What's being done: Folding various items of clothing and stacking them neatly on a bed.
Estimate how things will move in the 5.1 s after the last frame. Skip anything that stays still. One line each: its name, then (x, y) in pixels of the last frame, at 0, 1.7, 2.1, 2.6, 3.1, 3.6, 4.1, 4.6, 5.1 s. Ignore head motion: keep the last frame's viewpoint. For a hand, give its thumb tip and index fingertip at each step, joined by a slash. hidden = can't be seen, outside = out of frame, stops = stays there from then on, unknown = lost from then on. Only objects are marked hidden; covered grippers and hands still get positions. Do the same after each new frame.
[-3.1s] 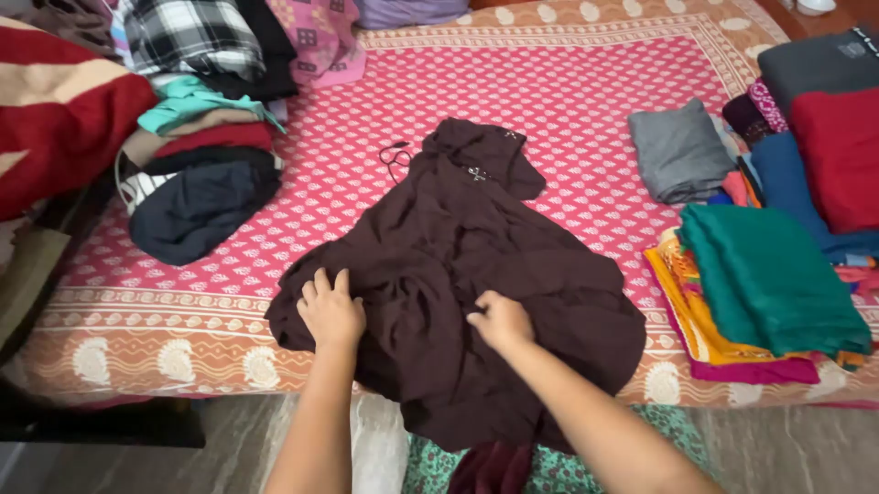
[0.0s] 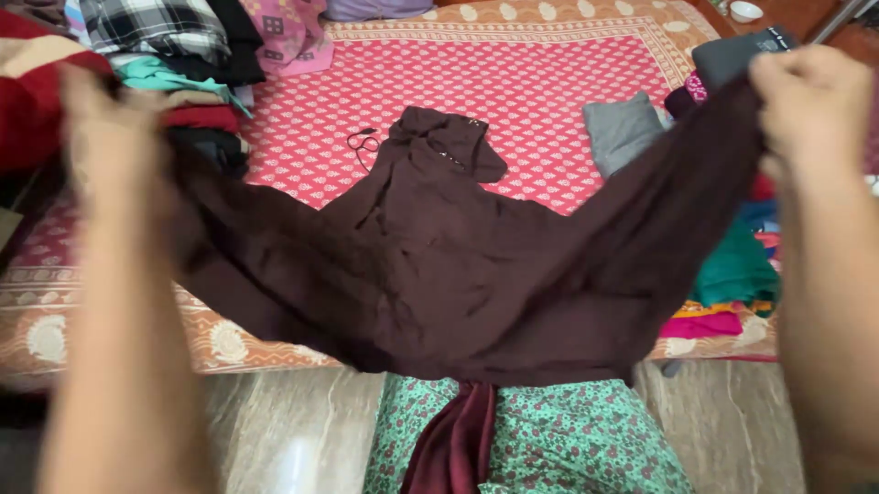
dark brown dress: (453, 261) (478, 249) (498, 247) (495, 236) (497, 236) (467, 223) (449, 234) (409, 220) (415, 247)
left hand: (208, 116)/(127, 85) (555, 301)/(553, 287) (595, 306)/(581, 289) (589, 315)/(585, 314) (545, 308)/(538, 303) (385, 257)/(377, 260) (403, 324)/(388, 309) (516, 264)/(518, 249) (471, 326)/(461, 303)

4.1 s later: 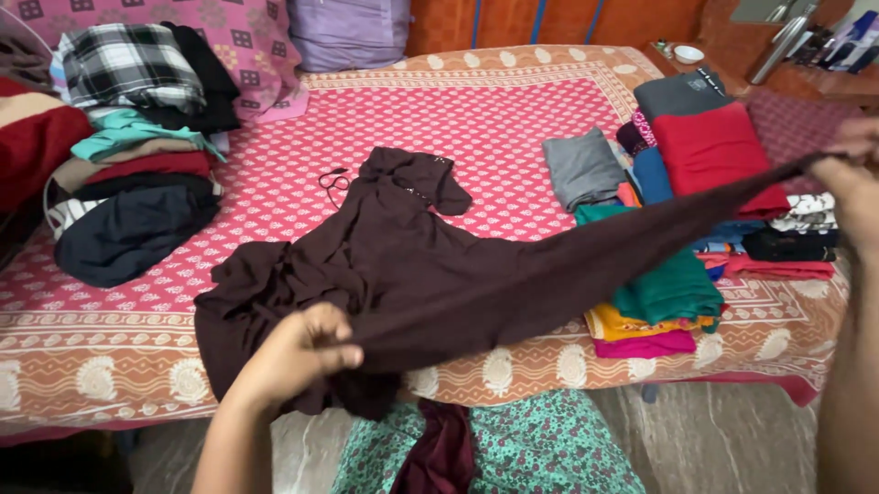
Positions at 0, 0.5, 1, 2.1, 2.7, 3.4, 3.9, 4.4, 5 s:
dark brown dress: (398, 274) (353, 263) (363, 288) (386, 290) (388, 291) (385, 292) (379, 290) (369, 324) (365, 295)
left hand: (356, 363)/(341, 349) (452, 300)/(454, 286) (420, 362)/(410, 340) (260, 347)/(229, 328) (161, 385)/(152, 381) (103, 403)/(99, 404) (103, 398)/(93, 388) (44, 264)/(62, 248) (432, 306)/(442, 303)
right hand: (813, 167)/(841, 139) (463, 311)/(440, 282) (535, 236)/(530, 223) (663, 237)/(667, 237) (670, 246)/(662, 244) (665, 248)/(660, 244) (672, 256)/(669, 252) (469, 481)/(438, 464) (446, 330)/(433, 316)

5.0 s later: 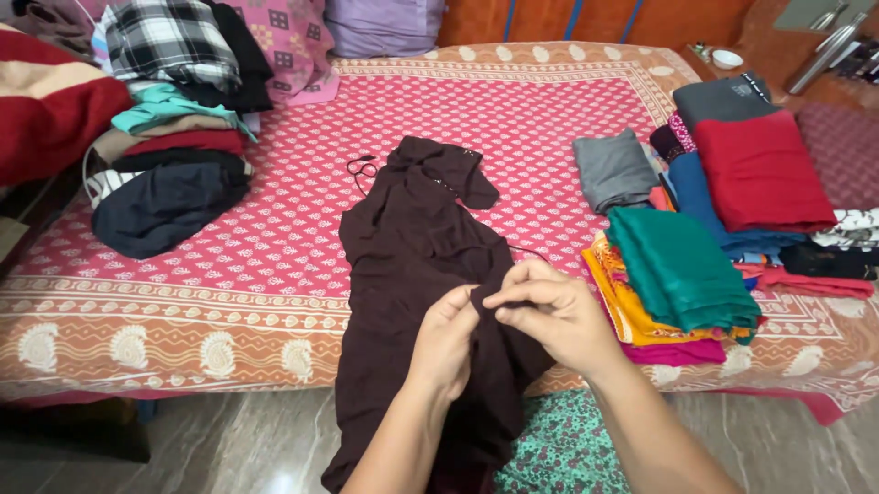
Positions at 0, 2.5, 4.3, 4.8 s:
dark brown dress: (419, 281) (409, 281) (393, 132) (389, 178)
left hand: (482, 296)/(492, 293) (252, 365)/(263, 367) unknown
right hand: (500, 320)/(489, 306) (445, 256)/(438, 250) (688, 53)/(686, 41) (601, 130)/(599, 122)

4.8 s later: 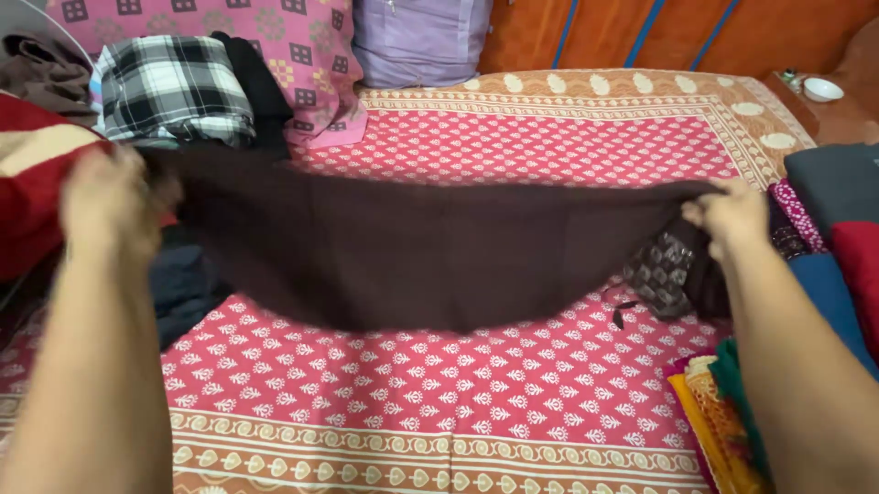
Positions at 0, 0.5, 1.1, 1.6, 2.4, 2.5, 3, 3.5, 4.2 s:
dark brown dress: (439, 254) (416, 234) (448, 361) (467, 317) (479, 276) (489, 279) (493, 293) (495, 357) (480, 354)
left hand: (111, 141)/(123, 143) (41, 381)/(63, 355) outside (258, 216)/(258, 213) (281, 216)/(284, 215) (275, 252)/(278, 250) (287, 310)/(282, 315) (243, 383)/(234, 377) (310, 340)/(303, 343)
right hand: (708, 198)/(706, 186) (704, 263)/(700, 239) (670, 371)/(655, 357) (658, 349)/(652, 340) (654, 291)/(658, 284) (656, 298)/(660, 290) (622, 337)/(626, 312) (660, 348)/(644, 326) (380, 446)/(370, 412)

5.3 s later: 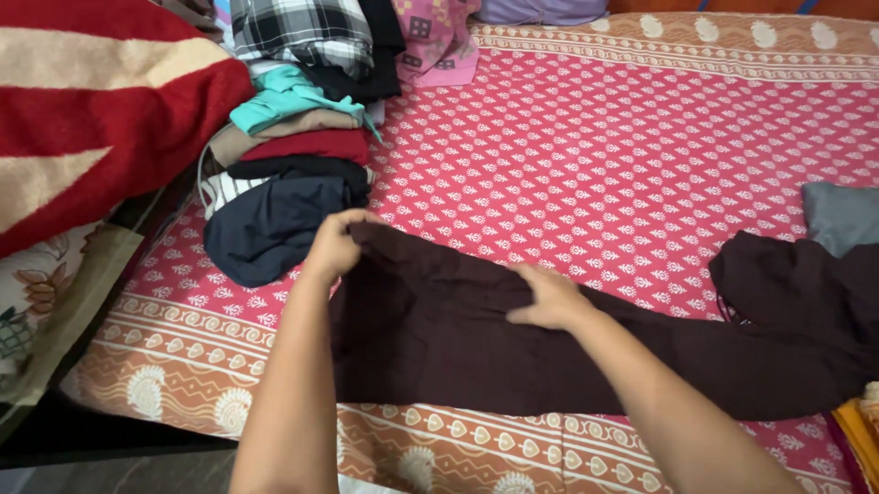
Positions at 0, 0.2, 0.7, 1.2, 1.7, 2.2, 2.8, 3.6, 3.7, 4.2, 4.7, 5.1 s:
dark brown dress: (577, 360) (582, 359) (580, 368) (572, 366) (576, 352) (575, 359) (551, 342) (510, 318) stops
stack of folded teal, yellow and magenta clothes: (860, 436) (860, 436) (860, 436) (860, 436) (860, 436) (860, 436) (860, 436) (860, 436) (860, 436) outside outside outside
left hand: (375, 231)/(382, 226) (365, 211)/(377, 202) (337, 282)/(340, 275) (342, 309)/(333, 309) (348, 289)/(358, 252) (334, 310)/(339, 285) (436, 312)/(426, 285) (566, 359)/(543, 316) (564, 359)/(542, 316) (866, 438)/(817, 443) outside outside
right hand: (511, 316)/(509, 265) (564, 316)/(571, 277) (610, 334)/(620, 327) (602, 365)/(603, 360) (601, 329)/(610, 317) (611, 366)/(607, 349) (605, 368)/(605, 350) outside outside outside outside outside

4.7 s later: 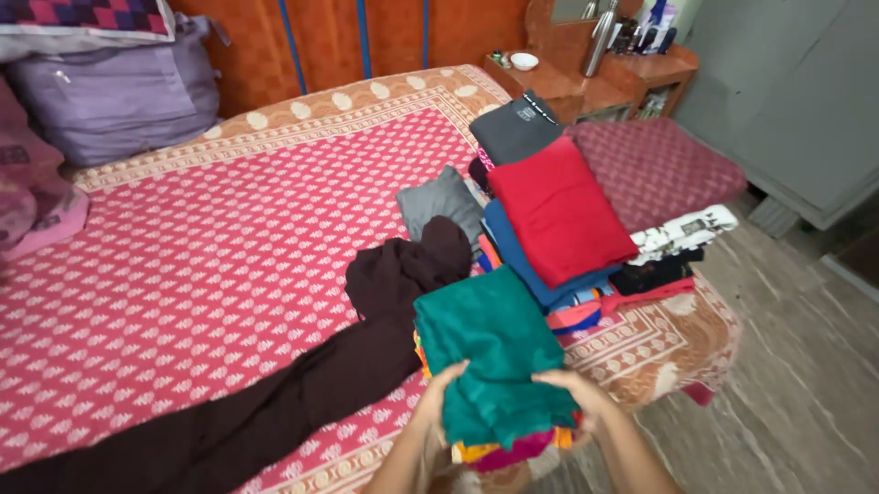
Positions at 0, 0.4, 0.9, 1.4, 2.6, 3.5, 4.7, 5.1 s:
dark brown dress: (268, 419) (268, 419) (268, 419) (414, 352) (310, 374) (320, 390) (314, 367) (312, 369)
stack of folded teal, yellow and magenta clothes: (494, 360) (418, 186) (435, 164) (437, 172) stops
left hand: (464, 361)/(485, 366) (398, 211)/(419, 217) (431, 196)/(418, 200) (409, 255)/(380, 243) (363, 373)/(336, 331) (387, 373)/(361, 333) (485, 276)/(481, 271) (488, 314)/(487, 290)
right hand: (537, 376)/(526, 383) (472, 217)/(467, 211) (430, 182)/(446, 153) (437, 237)/(445, 222) (602, 326)/(622, 316) (473, 243)/(466, 231) (496, 311)/(498, 311) (505, 302)/(493, 285)

